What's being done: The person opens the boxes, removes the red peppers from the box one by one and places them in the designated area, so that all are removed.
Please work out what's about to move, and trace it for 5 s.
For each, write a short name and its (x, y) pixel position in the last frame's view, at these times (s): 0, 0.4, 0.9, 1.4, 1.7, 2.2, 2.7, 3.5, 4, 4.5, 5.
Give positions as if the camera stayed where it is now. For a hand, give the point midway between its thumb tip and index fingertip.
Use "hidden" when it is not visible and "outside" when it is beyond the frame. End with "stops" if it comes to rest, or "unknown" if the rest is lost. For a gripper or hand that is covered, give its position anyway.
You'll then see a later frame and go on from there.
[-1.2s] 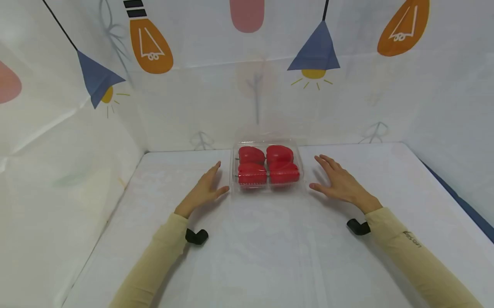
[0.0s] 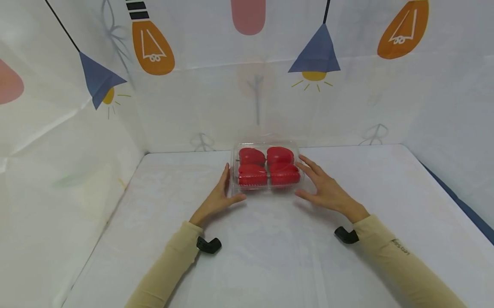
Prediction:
right hand: (298, 180) (292, 180) (290, 179) (290, 179) (291, 180) (291, 180) (292, 181) (293, 179) (294, 179) (295, 176) (304, 147)

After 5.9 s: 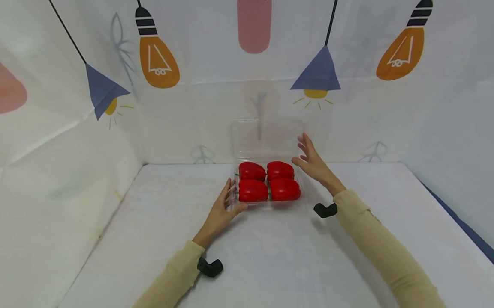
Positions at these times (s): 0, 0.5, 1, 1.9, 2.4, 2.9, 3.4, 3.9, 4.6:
red bell pepper: (285, 190) (285, 190) (285, 190) (285, 190) (285, 193) (285, 193) (287, 191) (289, 188) (296, 176)
left hand: (238, 193) (237, 194) (232, 188) (232, 179) stops
right hand: (300, 146) (298, 150) (299, 160) (284, 192) (281, 193) (281, 195) (284, 191) (288, 186) (298, 171)

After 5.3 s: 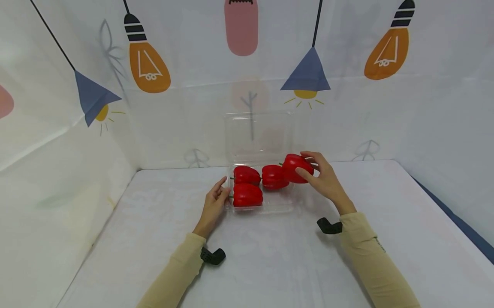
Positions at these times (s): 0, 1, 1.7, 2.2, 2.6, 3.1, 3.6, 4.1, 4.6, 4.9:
red bell pepper: (298, 169) (302, 167) (305, 166) (307, 166) (311, 167) stops
right hand: (302, 162) (310, 163) (312, 164) (315, 164) (321, 166) stops

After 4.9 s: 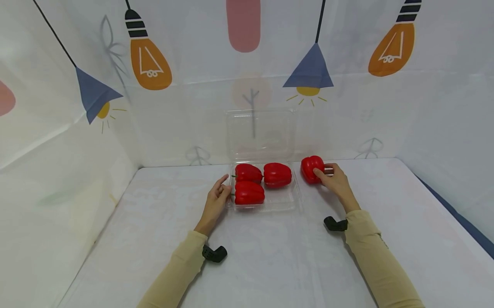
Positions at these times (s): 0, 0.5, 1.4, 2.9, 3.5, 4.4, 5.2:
right hand: (323, 168) (328, 162) (325, 160) (299, 169) (286, 177) (278, 178) (277, 179)

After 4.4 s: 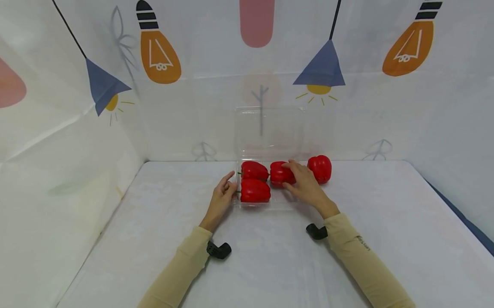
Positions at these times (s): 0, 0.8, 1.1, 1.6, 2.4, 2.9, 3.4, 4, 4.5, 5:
red bell pepper: (283, 173) (283, 175) (284, 175) (287, 172) (297, 166) (310, 159) (327, 153) (337, 152) (342, 155) (345, 158)
right hand: (285, 177) (284, 178) (285, 177) (290, 173) (302, 165) (317, 157) (339, 151) (351, 151) (358, 153) (361, 156)

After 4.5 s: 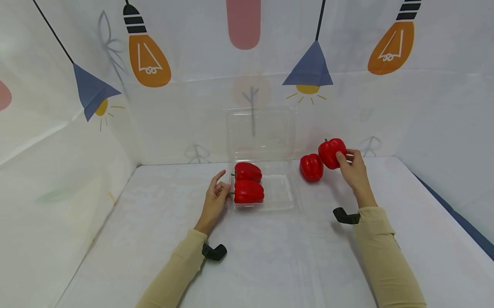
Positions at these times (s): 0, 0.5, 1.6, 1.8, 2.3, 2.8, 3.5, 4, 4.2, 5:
red bell pepper: (332, 153) (335, 155) (334, 165) stops
right hand: (347, 150) (350, 153) (347, 164) (347, 164) (347, 165) (347, 165) (353, 159) (349, 152) (344, 151) (325, 152)

